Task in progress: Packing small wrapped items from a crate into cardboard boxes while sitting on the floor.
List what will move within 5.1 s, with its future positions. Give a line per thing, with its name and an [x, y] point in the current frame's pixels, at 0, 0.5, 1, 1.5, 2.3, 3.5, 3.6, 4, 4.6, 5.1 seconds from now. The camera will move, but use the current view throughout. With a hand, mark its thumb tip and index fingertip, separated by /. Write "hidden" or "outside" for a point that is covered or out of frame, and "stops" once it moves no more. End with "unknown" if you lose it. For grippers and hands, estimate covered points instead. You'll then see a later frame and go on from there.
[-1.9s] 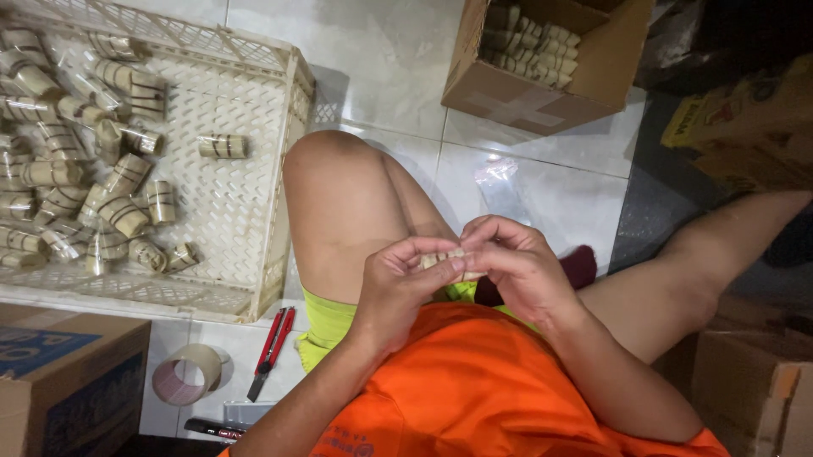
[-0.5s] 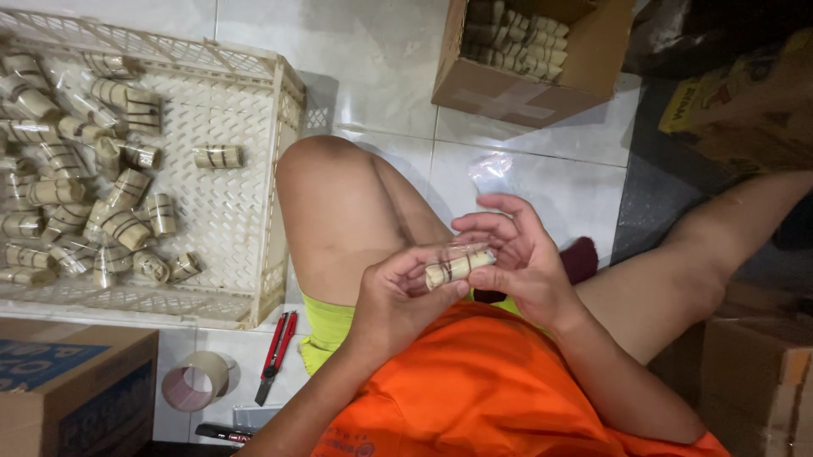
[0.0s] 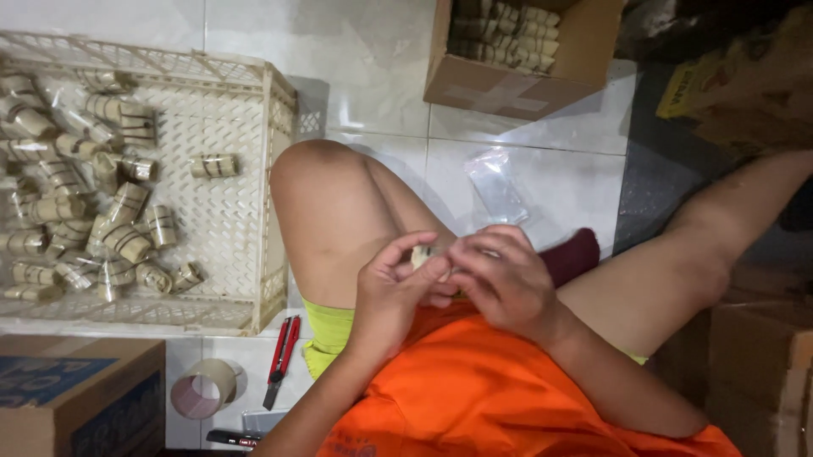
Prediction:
thin bunch of clear plastic bags: [497, 187] [494, 179] [490, 198] [444, 258] [422, 261] [412, 246] [425, 247] [443, 244] [475, 233] [425, 251]
black marker: [236, 439] [236, 439] [236, 439] [236, 439] [236, 439] [236, 439] [236, 439] [225, 434] [227, 341] [261, 325]
left hand: [443, 261]/[433, 239] [217, 225]/[157, 212] [383, 273]/[342, 211] [462, 261]/[449, 215] [441, 260]/[454, 221] [238, 444]/[232, 436] [237, 436]/[237, 433] [243, 426]/[222, 427] [234, 353]/[216, 344] [256, 430]/[218, 413]
right hand: [447, 274]/[452, 249] [482, 202]/[523, 173] [474, 216]/[490, 195] [470, 238]/[456, 211] [460, 242]/[463, 215] [420, 223]/[414, 215] [432, 227]/[427, 216] [450, 227]/[443, 212] [478, 202]/[470, 201] [435, 227]/[425, 221]

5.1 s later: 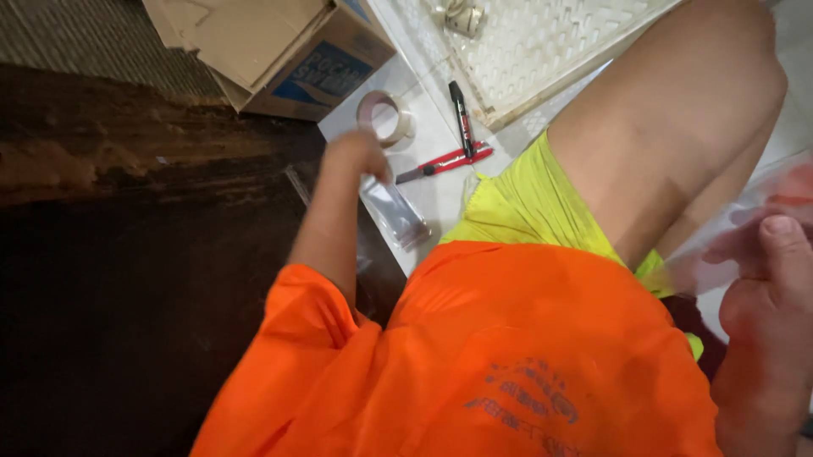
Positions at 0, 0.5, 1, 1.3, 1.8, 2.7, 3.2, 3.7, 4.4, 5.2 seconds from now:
thin bunch of clear plastic bags: [737, 231] [756, 252] [794, 270] outside [753, 218] [352, 166] [342, 165] [359, 159] stops
stack of clear plastic bags: [395, 211] [381, 217] [726, 78] [802, 204] [789, 226] [352, 166] [342, 165] [359, 159] stops
left hand: [389, 186]/[376, 145] [358, 206]/[361, 192] [644, 146]/[629, 62] [696, 262]/[744, 200] [778, 231]/[808, 189] [339, 179]/[350, 177] [368, 155]/[347, 136] [457, 180]/[466, 168] [501, 49]/[496, 21] outside
right hand: [776, 224]/[766, 208] [802, 241]/[795, 224] outside outside outside [778, 251]/outside [778, 260]/outside [778, 275]/outside outside [790, 368]/[793, 339]

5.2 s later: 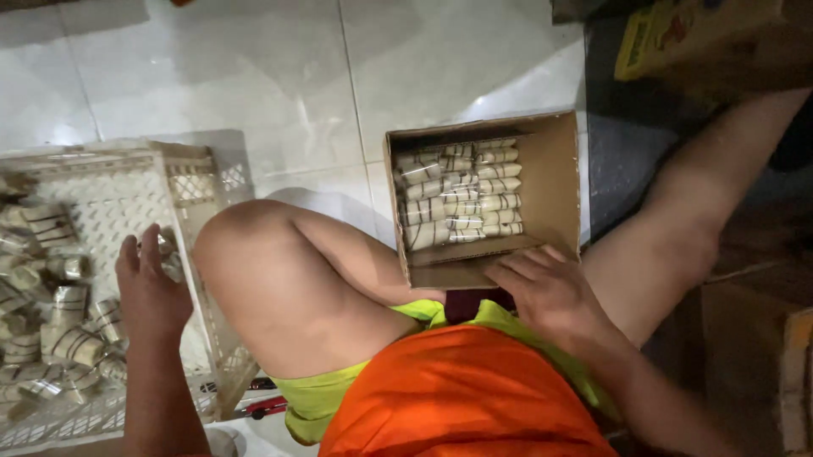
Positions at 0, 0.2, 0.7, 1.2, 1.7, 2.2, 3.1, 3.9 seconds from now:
small open cardboard box of rolls: [485, 201] [493, 205] [480, 185] stops
wrapped cream roll with brown stripes: [163, 244] [151, 241] [155, 279] [540, 227] [538, 240] [574, 229] [661, 233] [638, 222]
wrapped cream roll with brown stripes: hidden hidden hidden hidden [152, 339] [602, 245] [700, 255] [679, 243]
left hand: [174, 272]/[154, 231] [165, 261]/[157, 232] [165, 289]/[174, 265] [142, 310]/[83, 320] [169, 344]/[140, 327] [518, 243]/[528, 231] [437, 229]/[427, 210] [410, 197]/[419, 183]
right hand: [512, 280]/[488, 270] [498, 298]/[485, 272] [479, 252]/[474, 210] [536, 234]/[524, 198] [534, 267]/[533, 214] [607, 239]/[591, 195] [720, 251]/[696, 197] [685, 257]/[678, 182]

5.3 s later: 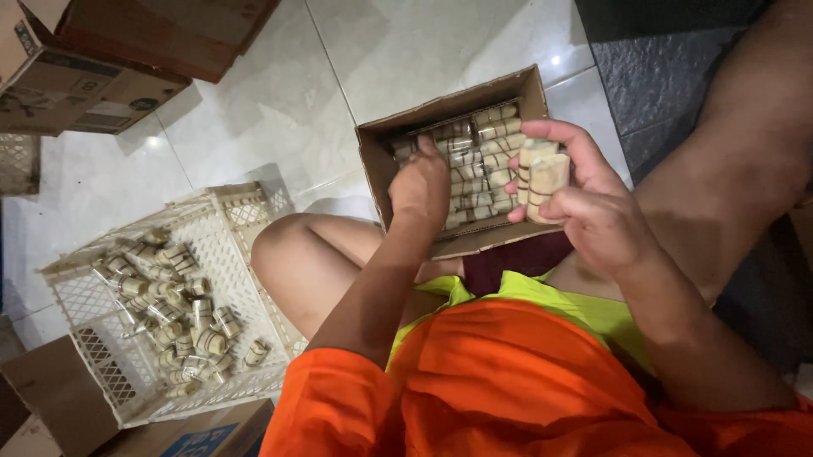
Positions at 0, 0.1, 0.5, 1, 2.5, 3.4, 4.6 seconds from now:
wrapped cream roll with brown stripes: [550, 188] [551, 187] [546, 191] [550, 190] hidden [428, 151] hidden
left hand: [425, 177]/[419, 139] [429, 173]/[418, 141] [428, 167]/[419, 151] [432, 171]/[427, 155] [440, 178]/[435, 174] [440, 183]/[429, 172] [454, 202]/[425, 174]
right hand: [545, 210]/[523, 131] [546, 211]/[526, 131] [541, 212]/[524, 136] [543, 213]/[526, 137] [461, 167]/[445, 137] [441, 166]/[453, 131] [397, 152]/[436, 139]

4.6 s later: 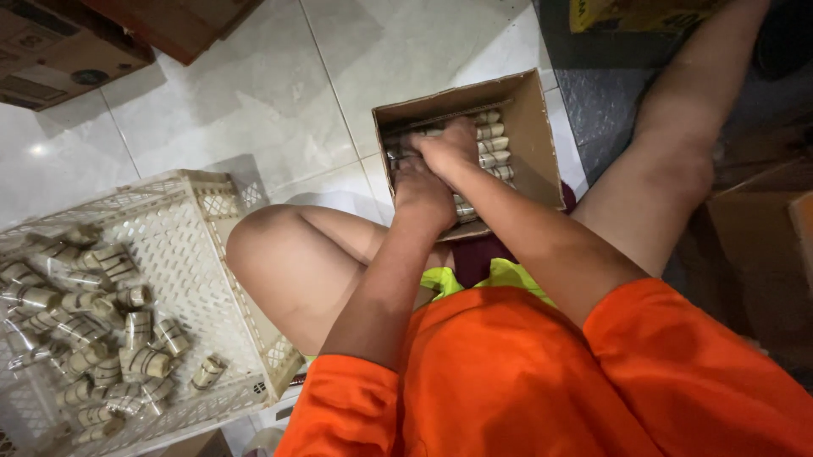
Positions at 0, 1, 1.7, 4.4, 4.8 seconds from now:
wrapped cream roll with brown stripes: hidden hidden hidden [148, 353] [366, 318]
left hand: [451, 195]/[421, 169] [438, 178]/[424, 166] [173, 263]/[147, 258] [173, 339]/[118, 354] [354, 330]/[320, 269]
right hand: [406, 140]/[438, 134] [439, 143]/[435, 143] [630, 154]/[609, 122] [445, 249]/[440, 217] [376, 322]/[343, 278]

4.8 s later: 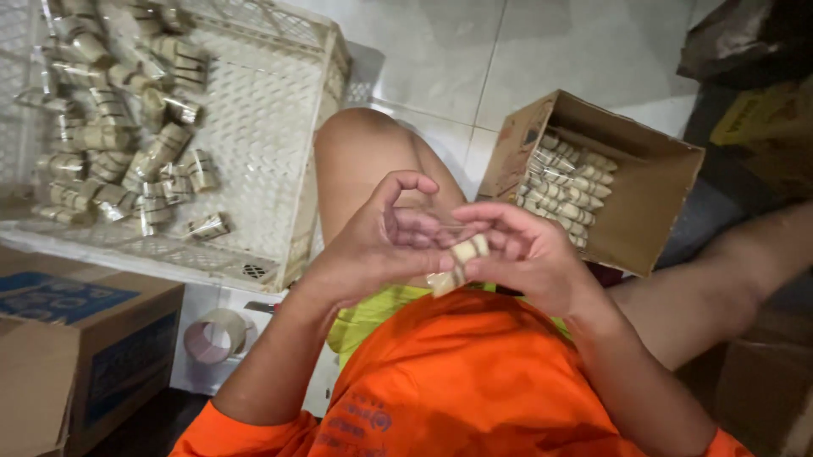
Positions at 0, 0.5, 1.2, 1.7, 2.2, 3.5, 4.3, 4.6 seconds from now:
wrapped cream roll with brown stripes: [459, 263] [489, 238] [486, 246] [488, 241] [498, 247] [528, 256] [548, 255] [626, 186]
left hand: [447, 266]/[437, 193] [498, 262]/[489, 215] [501, 254]/[489, 227] [492, 232]/[487, 216] [497, 233]/[492, 217] [535, 263]/[517, 247] [505, 221]/[512, 273] [269, 157]/[270, 152]
right hand: [467, 272]/[454, 214] [495, 254]/[500, 207] [504, 236]/[500, 220] [507, 238]/[513, 213] [493, 257]/[510, 227] [528, 283]/[584, 237] [566, 264]/[567, 231] [625, 206]/[615, 195]

